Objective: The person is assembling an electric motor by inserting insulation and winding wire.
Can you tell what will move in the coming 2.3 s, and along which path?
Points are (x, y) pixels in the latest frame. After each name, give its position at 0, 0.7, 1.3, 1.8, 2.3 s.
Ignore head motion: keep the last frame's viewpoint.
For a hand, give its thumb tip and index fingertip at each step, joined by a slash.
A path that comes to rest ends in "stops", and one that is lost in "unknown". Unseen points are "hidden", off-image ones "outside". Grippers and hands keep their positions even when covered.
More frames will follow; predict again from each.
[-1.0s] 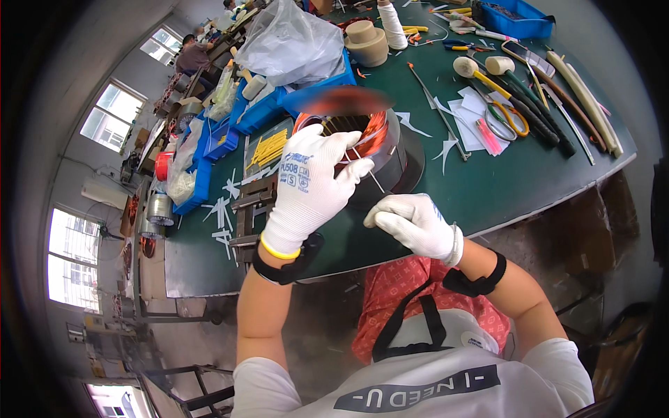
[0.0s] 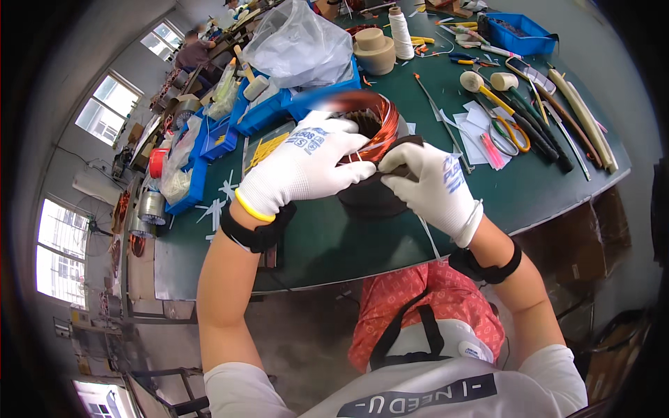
white lacing cord: (424, 228) (413, 188) (447, 199) (432, 208) (443, 225)
left hand: (360, 177)/(372, 135) (366, 169)/(369, 145) (371, 168)/(373, 156) stops
right hand: (402, 180)/(395, 174) (428, 198)/(417, 181) (536, 323)/(538, 316) (483, 276)/(475, 284) (555, 306)/(556, 303)

